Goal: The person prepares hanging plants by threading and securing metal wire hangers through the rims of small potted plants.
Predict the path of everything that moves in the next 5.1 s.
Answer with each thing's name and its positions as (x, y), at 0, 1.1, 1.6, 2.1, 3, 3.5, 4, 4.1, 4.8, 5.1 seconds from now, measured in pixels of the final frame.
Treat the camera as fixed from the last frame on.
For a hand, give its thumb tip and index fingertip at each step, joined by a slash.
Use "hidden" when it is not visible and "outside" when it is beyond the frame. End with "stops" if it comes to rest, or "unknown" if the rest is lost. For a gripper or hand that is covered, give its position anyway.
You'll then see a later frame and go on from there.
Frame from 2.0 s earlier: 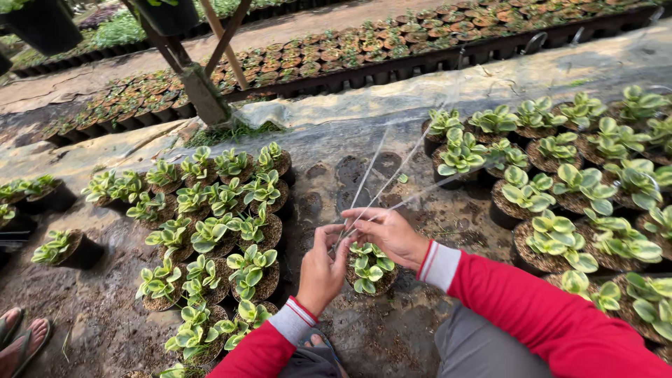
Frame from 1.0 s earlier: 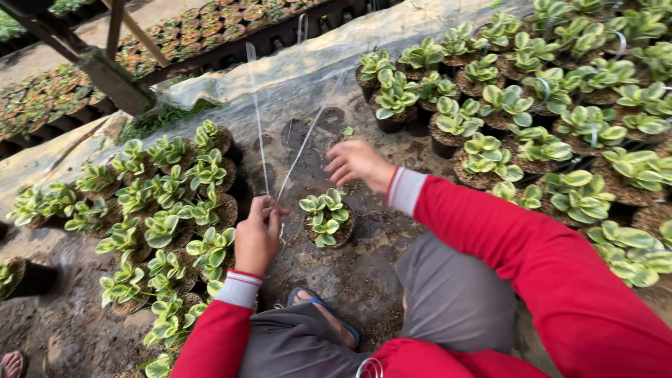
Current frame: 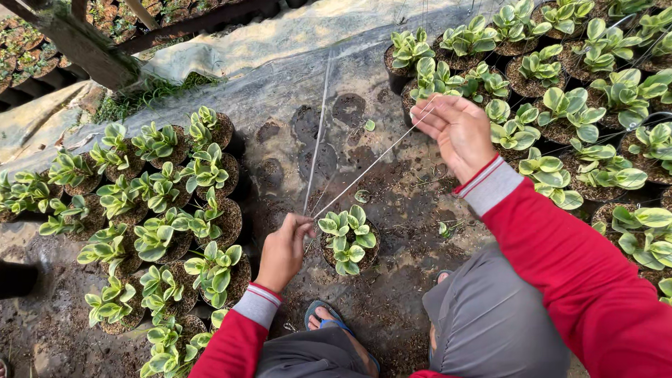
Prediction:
three-strand metal wire hanger: (346, 187) (356, 201) (386, 203) (315, 216) (322, 243) (350, 233) (335, 206) (336, 204) (345, 188) (333, 193)
small variegated plant in black pot: (350, 242) (350, 242) (350, 242) (350, 242) (350, 242) (350, 242) (350, 242) (350, 242) (341, 232) (338, 231)
left hand: (305, 226)/(305, 223) (311, 250)/(317, 254) (313, 256)/(316, 256) (241, 270)/(245, 267) (297, 215)/(291, 212) (326, 214)/(334, 199) (346, 266)/(348, 267) (346, 264)/(349, 266) (335, 251)/(332, 259) (343, 257)/(340, 246)
right hand: (442, 97)/(433, 97) (481, 92)/(459, 97) (464, 102)/(470, 115) (461, 152)/(453, 115) (375, 312)/(376, 309) (374, 290)/(377, 290) (366, 282)/(368, 281) (367, 278)/(364, 270) (361, 250)/(360, 241) (361, 249)/(360, 240)

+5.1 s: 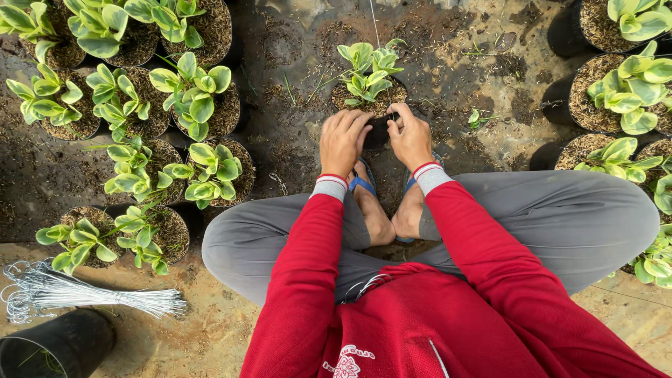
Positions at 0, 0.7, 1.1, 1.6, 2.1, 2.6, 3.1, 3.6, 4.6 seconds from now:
three-strand metal wire hanger: (376, 31) (387, 28) (390, 29) (398, 22) (399, 18) (402, 16) (456, 40) (467, 15) hidden
small variegated plant in black pot: (370, 91) (372, 87) (369, 85) (372, 83) (372, 84) (374, 87) (370, 88) (372, 90) (370, 126)
left hand: (368, 128)/(368, 113) (367, 124)/(371, 111) (366, 122)/(371, 106) (369, 122)/(371, 110) (378, 132)/(372, 112) (379, 125)/(372, 119) (373, 122)/(369, 120) (376, 128)/(367, 122) (326, 99)/(295, 81)
right hand: (389, 122)/(391, 110) (381, 124)/(383, 110) (380, 124)/(383, 106) (379, 122)/(385, 109) (379, 119)/(383, 100) (382, 118)/(382, 105) (379, 125)/(378, 119) (382, 122)/(389, 119) (395, 122)/(396, 107)

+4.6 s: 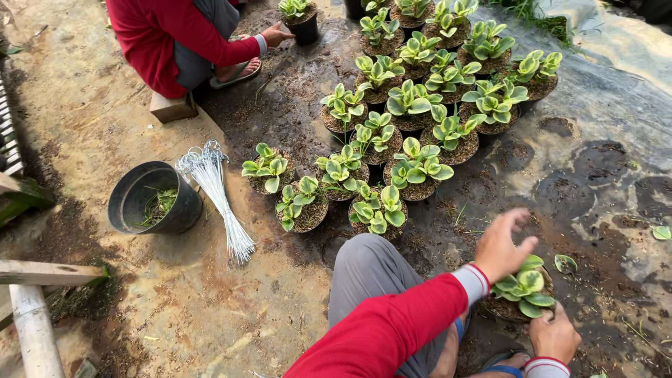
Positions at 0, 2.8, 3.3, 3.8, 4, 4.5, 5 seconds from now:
three-strand metal wire hanger: hidden hidden (619, 283) (628, 270) (627, 274) (627, 277) (615, 270)
small variegated plant in black pot: (519, 292) (539, 256) (544, 281) (541, 282) stops
left hand: (537, 243)/(525, 216) (558, 276)/(561, 273) (584, 308)/(587, 307) (567, 294)/(572, 284) (508, 247)/(507, 247) (495, 297)/(501, 294) (490, 287)/(492, 284)

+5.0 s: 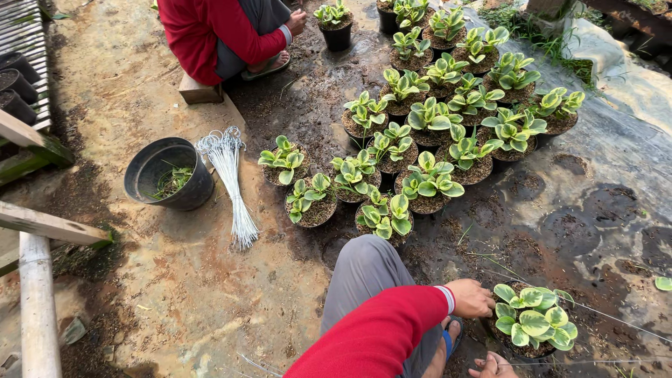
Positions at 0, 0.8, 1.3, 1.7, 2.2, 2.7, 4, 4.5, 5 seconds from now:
three-strand metal wire hanger: (609, 317) (632, 319) (620, 298) (614, 284) (619, 295) (627, 277) (654, 305) (651, 313) (620, 307)
small variegated plant in black pot: (528, 321) (547, 313) (550, 310) (553, 309) (553, 313) (543, 307) (544, 318) (540, 318) (531, 319)
left hand: (480, 315)/(482, 313) (516, 322)/(520, 322) (519, 313)/(536, 316) (531, 321)/(553, 320) (533, 327)/(548, 324) (518, 337)/(533, 322) (530, 336)/(530, 321) (531, 341)/(535, 331) (528, 355)/(539, 350)
right hand: (487, 328)/(489, 328) (548, 359)/(558, 349) (538, 347)/(556, 336) (530, 339)/(548, 331) (529, 339)/(548, 333) (523, 331)/(539, 323) (534, 342)/(535, 334) (540, 340)/(542, 343) (541, 353)/(548, 361)

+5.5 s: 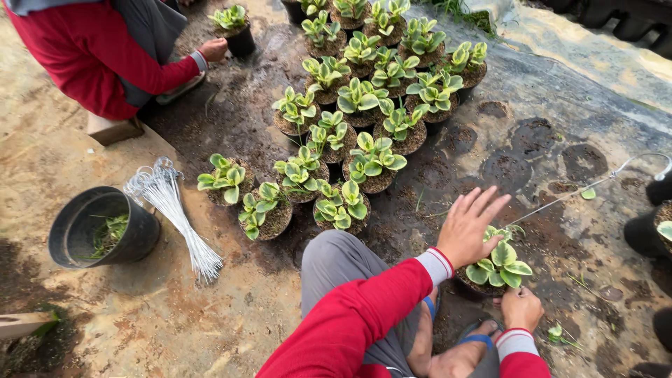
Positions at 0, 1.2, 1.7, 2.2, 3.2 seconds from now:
three-strand metal wire hanger: (567, 196) (575, 238) (571, 229) (573, 232) (576, 198)
small variegated plant in black pot: (491, 268) (505, 259) (497, 263) (514, 261) (521, 247)
left hand: (501, 237)/(510, 201) (481, 224)/(481, 217) (456, 263)/(463, 261) (496, 277)/(496, 272) (505, 279)/(511, 264)
right hand: (515, 281)/(506, 290) (467, 295)/(464, 295) (475, 293)/(475, 297) (502, 290)/(515, 283) (515, 272)/(521, 264)

